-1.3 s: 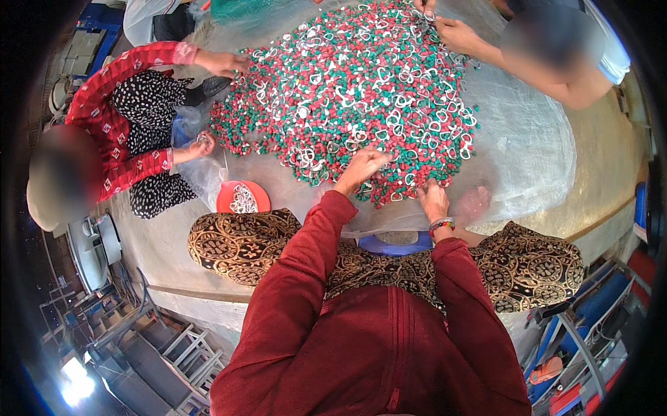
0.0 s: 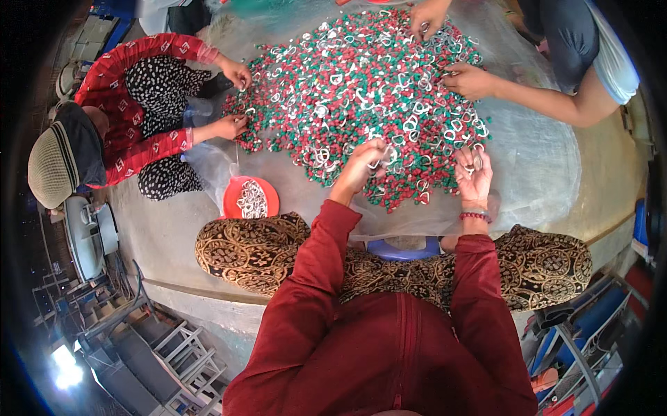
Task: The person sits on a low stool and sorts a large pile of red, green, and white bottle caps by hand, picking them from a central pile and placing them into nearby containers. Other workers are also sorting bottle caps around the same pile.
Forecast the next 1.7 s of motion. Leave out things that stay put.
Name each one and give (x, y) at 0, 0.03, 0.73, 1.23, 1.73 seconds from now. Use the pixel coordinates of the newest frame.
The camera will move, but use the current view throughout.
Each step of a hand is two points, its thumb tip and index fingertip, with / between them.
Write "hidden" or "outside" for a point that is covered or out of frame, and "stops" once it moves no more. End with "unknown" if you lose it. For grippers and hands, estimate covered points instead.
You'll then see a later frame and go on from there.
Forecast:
bunch of white plastic rings: (384, 158) (383, 158) (392, 155) (397, 154) (408, 152)
left hand: (384, 155)/(383, 160) (381, 153)/(382, 159) (412, 185)/(414, 174) (403, 163)/(401, 153) (413, 133)/(415, 144)
right hand: (476, 153)/(474, 166) (481, 156)/(478, 169) (430, 197)/(434, 195) (427, 171)/(434, 181) (447, 164)/(449, 177)

